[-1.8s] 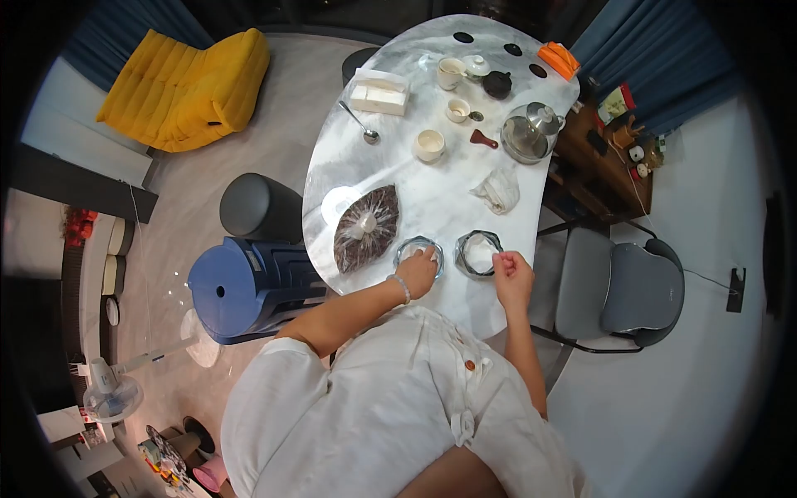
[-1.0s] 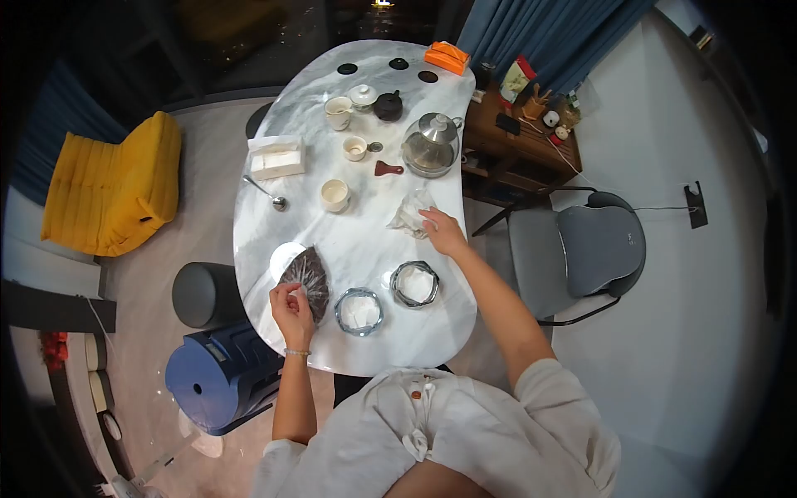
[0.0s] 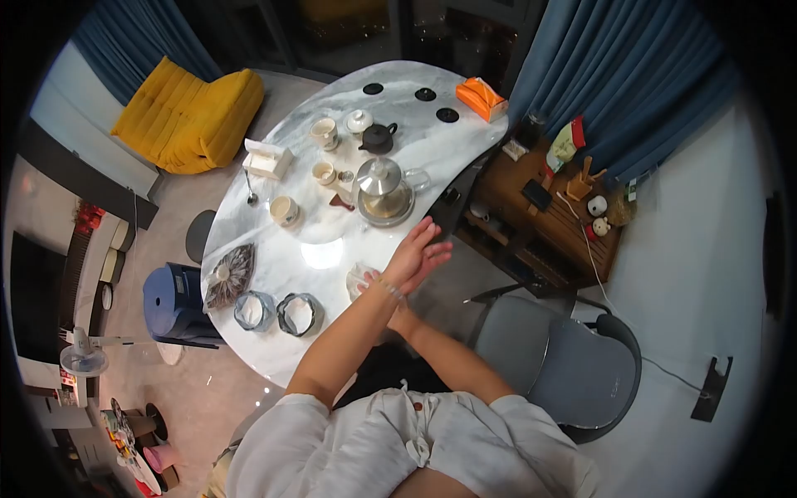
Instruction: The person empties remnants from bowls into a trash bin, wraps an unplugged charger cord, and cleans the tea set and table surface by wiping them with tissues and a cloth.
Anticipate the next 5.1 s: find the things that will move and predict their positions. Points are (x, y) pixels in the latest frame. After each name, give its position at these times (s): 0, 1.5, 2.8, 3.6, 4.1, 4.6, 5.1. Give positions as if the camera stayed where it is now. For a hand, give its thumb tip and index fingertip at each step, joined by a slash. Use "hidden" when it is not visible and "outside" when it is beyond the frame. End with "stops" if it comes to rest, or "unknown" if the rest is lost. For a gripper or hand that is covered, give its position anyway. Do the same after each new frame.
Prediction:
white wiping cloth: (361, 281) (380, 170) (342, 206) (388, 100) (391, 111) (395, 124) (381, 152)
glass kettle with steel lid: (384, 192) (329, 263) (331, 255) (326, 248) stops
small dark clay teapot: (377, 138) (377, 138) (377, 138) (377, 138) (378, 136) (351, 151) (351, 166)
left hand: (432, 228)/(436, 221) (361, 260)/(386, 262) (352, 266)/(366, 276) (342, 258)/(352, 271) (396, 138)/(361, 131) (369, 151)/(338, 146) (372, 165)/(332, 158)
right hand: (366, 299)/(361, 281) (383, 180)/(374, 166) (357, 218)/(338, 215) (385, 111)/(377, 101) unknown

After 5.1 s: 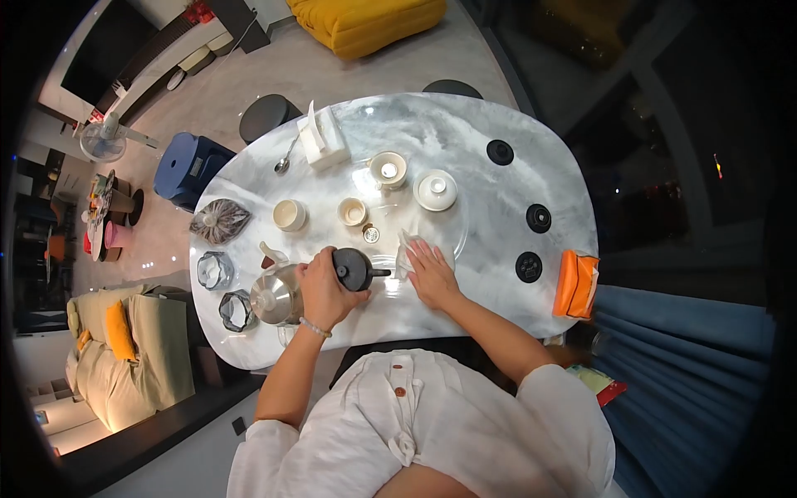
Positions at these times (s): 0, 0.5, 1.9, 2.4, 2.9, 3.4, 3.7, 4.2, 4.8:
white wiping cloth: (417, 254) (406, 261) (488, 219) (455, 157) (497, 242) (451, 136) (497, 112) (530, 170) (513, 177)
small dark clay teapot: (351, 269) (363, 270) (429, 237) stops
white lidded gaiwan: (436, 190) (436, 190) (440, 184) (433, 138) (446, 182) (443, 184) stops
left hand: (367, 292)/(335, 250) (373, 292)/(348, 253) (447, 205)/(449, 169) (440, 162)/(434, 114) (458, 205)/(449, 164) (455, 203)/(446, 163) (461, 203)/(455, 150) (415, 278)/(397, 268) (443, 244)/(451, 248)
right hand: (409, 275)/(409, 250) (399, 279)/(394, 257) (477, 227)/(467, 210) (439, 172)/(424, 158) (488, 252)/(492, 228) (447, 146)/(439, 126) (488, 116)/(485, 101) (518, 173)/(522, 152) (501, 181)/(506, 159)

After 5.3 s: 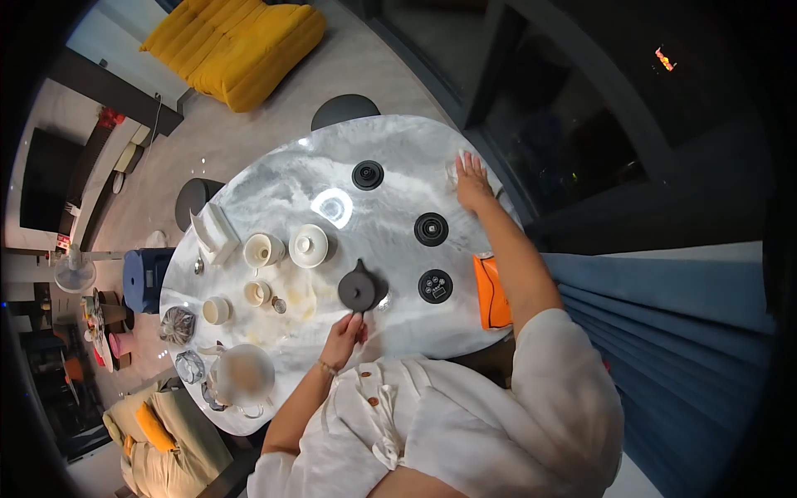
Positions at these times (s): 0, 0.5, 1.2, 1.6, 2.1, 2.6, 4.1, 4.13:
white wiping cloth: (467, 174) (461, 212) (466, 230) (469, 242) (487, 286) (442, 133) (397, 325) (408, 322)
small dark clay teapot: (357, 290) (372, 210) stops
orange tissue pack: (493, 291) (493, 291) (503, 282) (395, 257) (312, 327) (302, 318) (277, 357) (275, 358)
left hand: (358, 315)/(363, 327) (371, 228)/(374, 241) (504, 318)/(512, 298) (394, 311)/(392, 306) (315, 356)/(308, 357) (307, 350)/(299, 346) (276, 391)/(268, 389) (275, 391)/(268, 390)
right hand: (459, 181)/(457, 156) (447, 226)/(460, 199) (448, 324)/(459, 306) (454, 248)/(455, 227) (473, 296)/(466, 274) (428, 136)/(429, 117) (385, 339)/(396, 311) (386, 337)/(397, 309)

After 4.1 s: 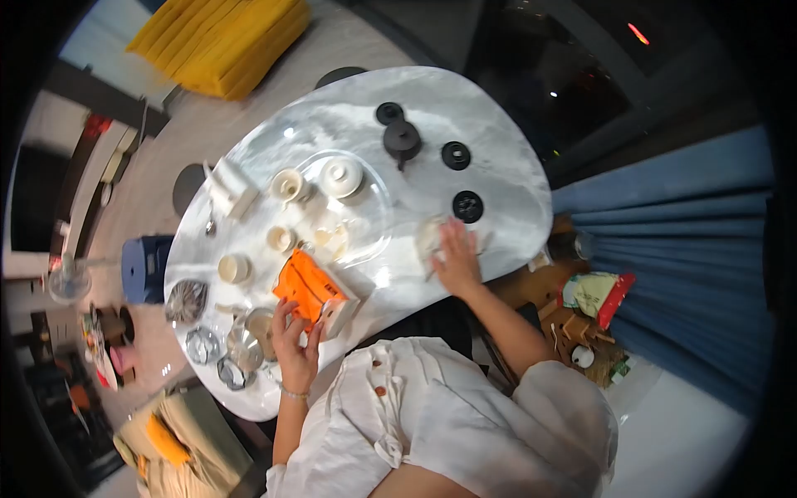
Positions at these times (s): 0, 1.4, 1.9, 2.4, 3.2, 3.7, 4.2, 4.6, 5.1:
white wiping cloth: (446, 243) (431, 270) (546, 197) (477, 264) (398, 276) (353, 261) (420, 216) (315, 285) (301, 265)
glass kettle with steel lid: (254, 337) (254, 337) (254, 337) (254, 337) (254, 337) (254, 337) (254, 337) (258, 339) (248, 382)
orange tissue pack: (313, 291) (376, 243) (524, 129) (520, 145) stops
left hand: (318, 326)/(309, 325) (379, 287)/(372, 282) (543, 155)/(541, 150) (491, 193)/(481, 166) (273, 353)/(249, 346) (279, 368)/(260, 362) (275, 381)/(272, 385) (262, 374)/(278, 373) (258, 419)/(265, 412)
right hand: (426, 262)/(435, 229) (430, 283)/(427, 262) (537, 199)/(541, 178) (466, 284)/(483, 259) (432, 277)/(432, 252) (343, 288)/(339, 260) (402, 242)/(401, 212) (313, 318)/(299, 291) (293, 301)/(282, 274)

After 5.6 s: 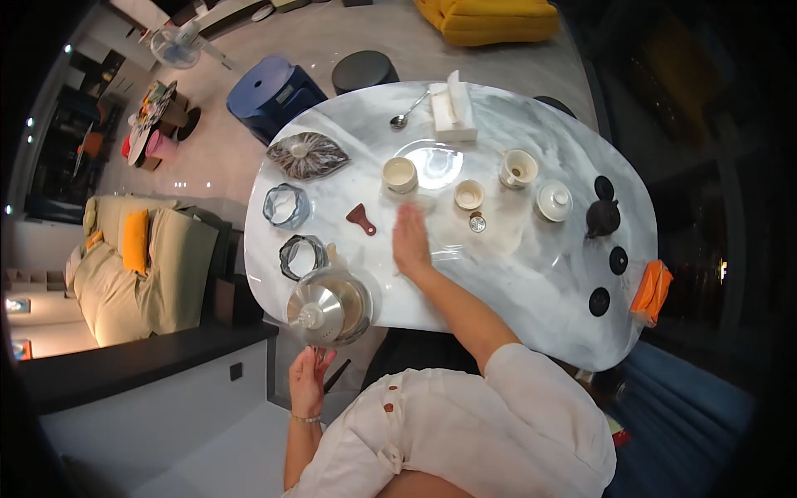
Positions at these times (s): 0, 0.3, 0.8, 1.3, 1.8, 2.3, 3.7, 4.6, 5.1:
white wiping cloth: (410, 214) (403, 254) (464, 230) (509, 237) (490, 305) hidden (569, 158) (511, 231) (536, 283)
glass kettle with steel lid: (329, 308) (337, 306) (342, 325) (413, 290) (618, 282) (636, 259) (630, 262) stops
white lidded gaiwan: (554, 200) (554, 200) (554, 200) (554, 200) (554, 200) (554, 200) (503, 228) (516, 198) (634, 177)
left hand: (307, 351)/(322, 346) (309, 347)/(326, 347) (316, 367)/(331, 360) (367, 327)/(385, 327) (597, 284)/(592, 295) (626, 267)/(622, 280) (500, 251)/(518, 207) (508, 224)/(528, 175) (626, 194)/(644, 166)
right hand: (395, 230)/(402, 207) (398, 270)/(392, 248) (455, 245)/(459, 226) (507, 256)/(508, 233) (463, 334)/(492, 297) (465, 334)/(487, 297) (552, 161)/(568, 146) (509, 243)/(512, 215) (535, 300)/(544, 275)

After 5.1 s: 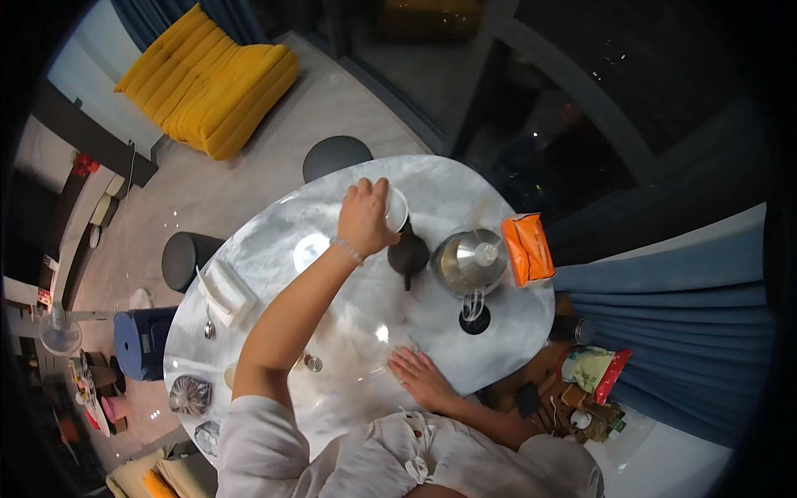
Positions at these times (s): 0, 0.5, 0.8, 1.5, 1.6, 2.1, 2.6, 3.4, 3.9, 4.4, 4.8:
glass kettle with steel lid: (471, 261) (471, 261) (471, 261) (507, 282) (517, 288) (521, 286) (520, 289) (520, 290) (522, 291) (525, 293) (529, 295)
white lidded gaiwan: (386, 209) (443, 201) stops
orange tissue pack: (528, 249) (528, 249) (528, 249) (557, 245) (601, 276) (521, 388) (519, 372) stops
flat black case: (528, 398) (528, 398) (528, 398) (528, 398) (528, 398) (528, 398) (528, 396) (557, 358) (562, 342) stops
wooden tea utensil holder: (575, 396) (575, 396) (575, 396) (575, 396) (575, 396) (575, 396) (575, 396) (575, 396) (575, 396) (592, 401) (597, 400)
left hand: (392, 235)/(386, 185) (447, 222)/(442, 182) (444, 272)/(438, 264) (515, 333)/(517, 353) (519, 338)/(522, 349) (522, 325)/(521, 342) stops
right hand: (403, 385)/(392, 361) (405, 386)/(397, 364) (538, 292)/(564, 276) (544, 280)/(569, 264) (586, 309)/(600, 293) (498, 404)/(523, 401) (524, 408)/(553, 396) (559, 357)/(569, 372) (552, 351)/(565, 360) (583, 395)/(588, 402) (595, 396)/(587, 403)

